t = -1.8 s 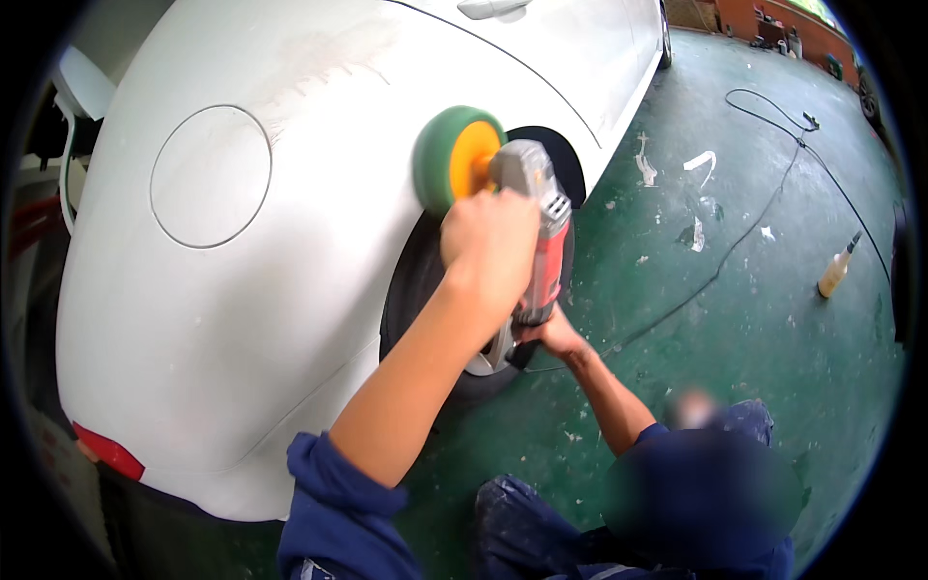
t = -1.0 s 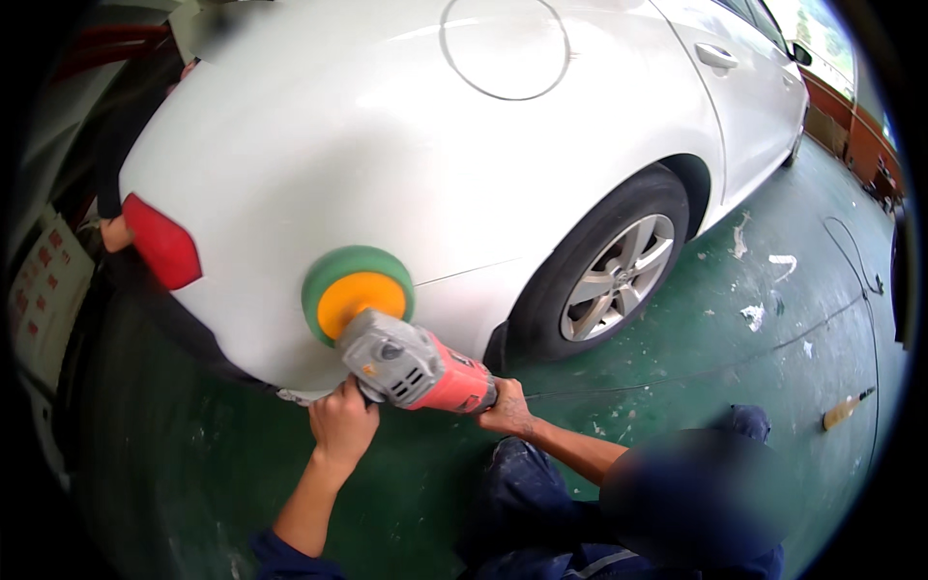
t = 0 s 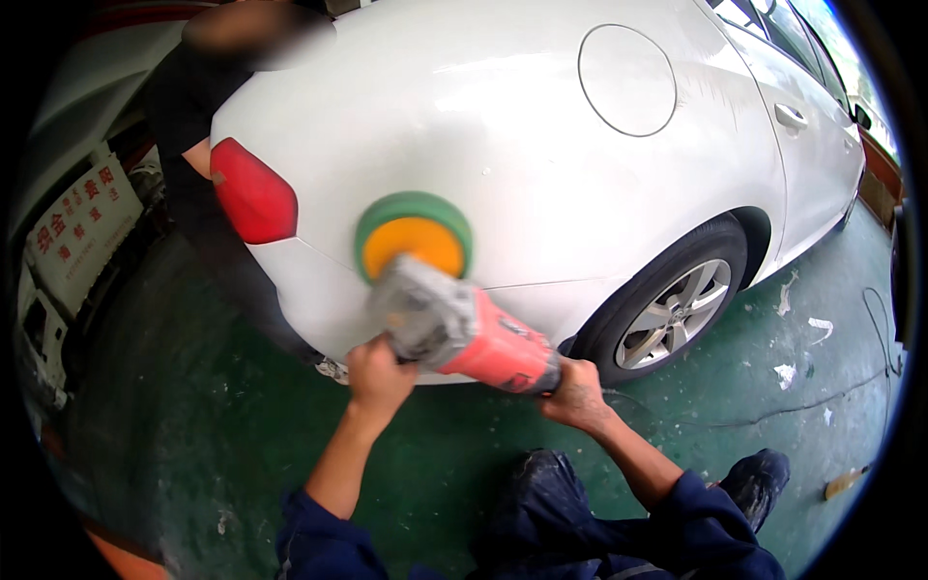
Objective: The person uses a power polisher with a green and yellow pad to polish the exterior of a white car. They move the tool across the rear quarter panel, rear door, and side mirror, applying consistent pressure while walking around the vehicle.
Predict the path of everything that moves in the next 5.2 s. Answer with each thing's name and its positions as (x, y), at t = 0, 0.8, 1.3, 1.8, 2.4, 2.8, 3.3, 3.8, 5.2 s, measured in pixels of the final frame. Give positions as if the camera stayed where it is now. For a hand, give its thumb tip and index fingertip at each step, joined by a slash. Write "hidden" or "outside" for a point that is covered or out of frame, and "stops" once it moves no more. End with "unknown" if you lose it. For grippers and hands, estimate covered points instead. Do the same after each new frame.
red and gray power polisher with green and yellow pad: (447, 310) (574, 245) (552, 276) (620, 241) (634, 261) (684, 244) (600, 274) (693, 259) (533, 352)
left hand: (406, 356)/(400, 334) (513, 281)/(510, 273) (496, 320)/(492, 310) (556, 266)/(554, 263) (588, 293)/(581, 288) (635, 269)/(631, 270) (563, 311)/(556, 303) (653, 279)/(649, 282) (513, 387)/(509, 375)
right hand: (535, 388)/(538, 368) (618, 377)/(620, 365) (583, 388)/(584, 377) (654, 363)/(654, 348) (643, 380)/(645, 357) (686, 367)/(689, 357) (636, 383)/(639, 373) (684, 375)/(683, 361) (580, 417)/(581, 404)

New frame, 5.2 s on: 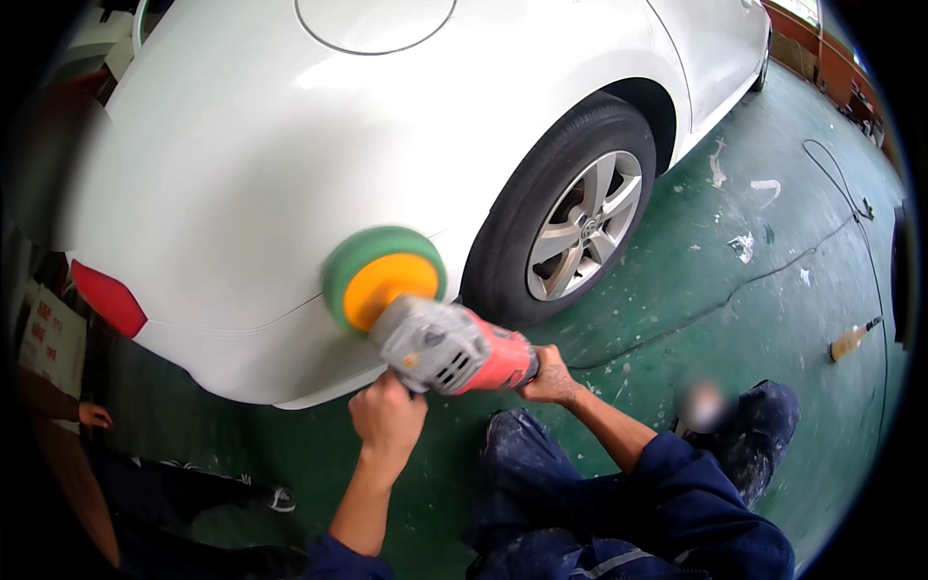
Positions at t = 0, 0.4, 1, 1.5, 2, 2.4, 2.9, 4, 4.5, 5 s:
red and gray power polisher with green and yellow pad: (428, 331) (497, 299) (512, 292) (517, 289) (357, 383) (351, 397) (460, 334) (383, 223) (628, 100) (592, 140)
left hand: (412, 382)/(400, 373) (462, 356)/(458, 357) (477, 357)/(472, 355) (476, 345)/(473, 348) (342, 417)/(333, 416) (351, 427)/(343, 432) (431, 392)/(424, 380) (359, 289)/(351, 277) (613, 122)/(605, 118) (584, 113)/(572, 112)
right hand: (515, 376)/(512, 362) (520, 370)/(516, 357) (520, 376)/(517, 358) (531, 362)/(528, 348) (450, 404)/(444, 388) (465, 410)/(464, 393) (526, 392)/(522, 378) (545, 294)/(544, 275) (686, 218)/(677, 210) (655, 247)/(639, 231)

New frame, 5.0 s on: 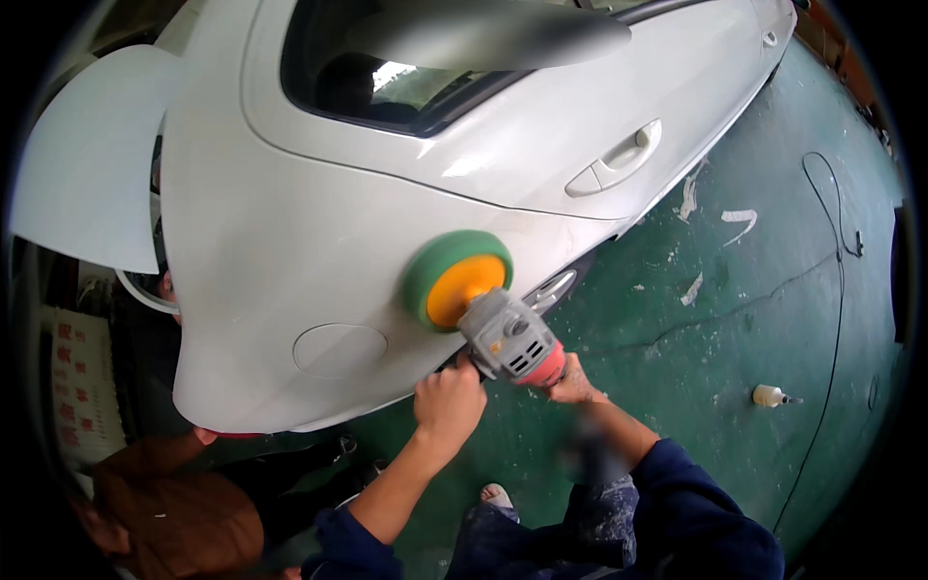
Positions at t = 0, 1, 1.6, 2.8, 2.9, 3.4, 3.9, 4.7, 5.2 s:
red and gray power polisher with green and yellow pad: (499, 325) (458, 366) (514, 321) (501, 292) (478, 307) (307, 417) (400, 332) (402, 278) (491, 287)
left hand: (468, 377)/(463, 371) (424, 412)/(421, 404) (467, 390)/(461, 376) (447, 367)/(447, 357) (428, 378)/(426, 369) (304, 451)/(296, 449) (353, 398)/(351, 388) (347, 346)/(345, 338) (425, 347)/(429, 347)
right hand: (537, 380)/(531, 365) (505, 395)/(504, 374) (559, 383)/(557, 368) (558, 381)/(556, 370) (539, 387)/(539, 378) (393, 441)/(394, 426) (486, 421)/(494, 414) (490, 370)/(492, 361) (524, 401)/(529, 384)

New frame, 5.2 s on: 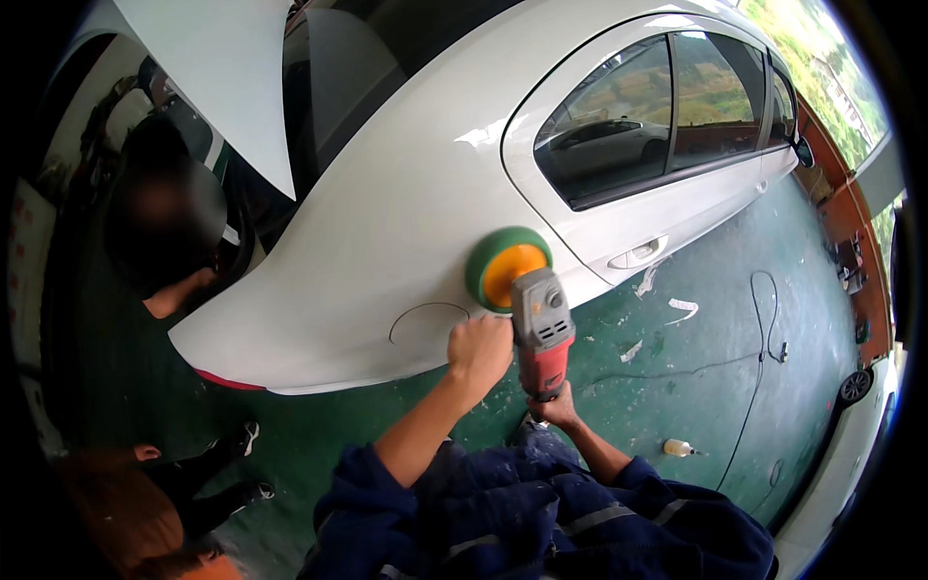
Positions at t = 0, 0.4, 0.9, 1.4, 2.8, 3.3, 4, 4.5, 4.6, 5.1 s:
red and gray power polisher with green and yellow pad: (536, 307) (470, 321) (532, 316) (350, 386) (291, 356) (427, 332) (344, 383) (399, 373) (399, 376) (388, 384)
left hand: (494, 339)/(494, 340) (443, 361)/(441, 359) (491, 360)/(491, 353) (353, 410)/(342, 416) (274, 390)/(272, 386) (393, 385)/(390, 376) (354, 400)/(345, 405) (408, 386)/(402, 391) (408, 388)/(404, 392) (390, 415)/(389, 416)
right hand: (527, 398)/(530, 387) (516, 391)/(520, 385) (544, 389)/(544, 382) (447, 407)/(443, 394) (383, 421)/(398, 405) (500, 399)/(506, 391) (430, 389)/(430, 379) (495, 372)/(493, 362) (498, 372)/(495, 363) (483, 399)/(479, 387)

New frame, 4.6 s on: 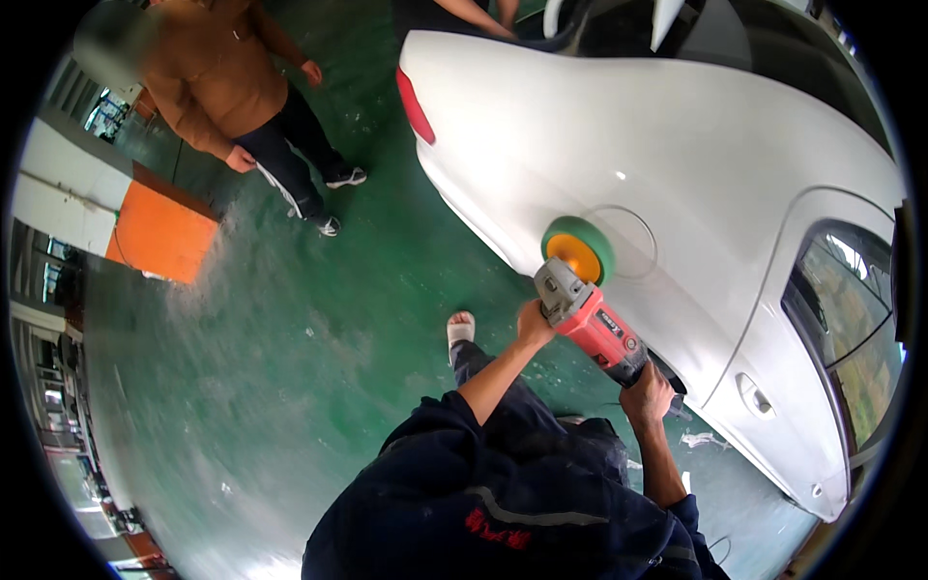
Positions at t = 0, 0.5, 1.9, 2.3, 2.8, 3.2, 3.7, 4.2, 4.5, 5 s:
red and gray power polisher with green and yellow pad: (576, 297) (576, 295) (705, 365) (580, 273) (609, 279) (749, 397) (667, 309) (736, 357) (785, 388) (802, 429)
left hand: (569, 311)/(556, 308) (546, 314)/(538, 311) (671, 385)/(667, 377) (553, 294)/(547, 280) (579, 294)/(574, 280) (737, 406)/(731, 395) (656, 355)/(642, 332) (734, 387)/(717, 375) (790, 427)/(783, 418) (809, 439)/(804, 438)
right hand: (634, 379)/(642, 372) (630, 387)/(640, 377) (676, 445)/(681, 430) (591, 383)/(600, 370) (604, 399)/(612, 387) (665, 456)/(671, 447) (627, 400)/(637, 397) (687, 446)/(698, 444) (729, 458)/(734, 458) (742, 453)/(739, 457)

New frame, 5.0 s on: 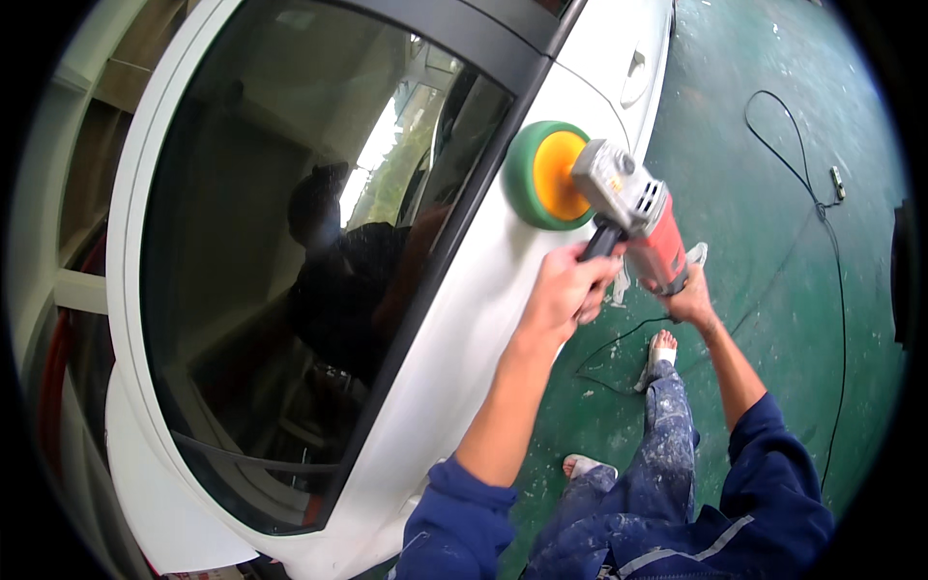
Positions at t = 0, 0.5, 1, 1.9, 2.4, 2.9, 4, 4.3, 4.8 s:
red and gray power polisher with green and yellow pad: (616, 196) (487, 425) (588, 200) (515, 371) (619, 182) (593, 262) (626, 225) (552, 390) (558, 396)
left hand: (615, 266)/(618, 255) (501, 473)/(496, 466) (588, 241)/(599, 237) (525, 419)/(532, 403) (629, 211)/(638, 210) (598, 303)/(607, 295) (622, 276)/(631, 275) (559, 427)/(560, 417) (573, 428)/(572, 419)
right hand: (650, 288)/(658, 281) (579, 420)/(577, 403) (657, 266)/(661, 260) (592, 373)/(590, 357) (643, 256)/(642, 246) (602, 322)/(601, 309) (631, 289)/(631, 276) (584, 383)/(586, 365) (591, 388)/(595, 370)

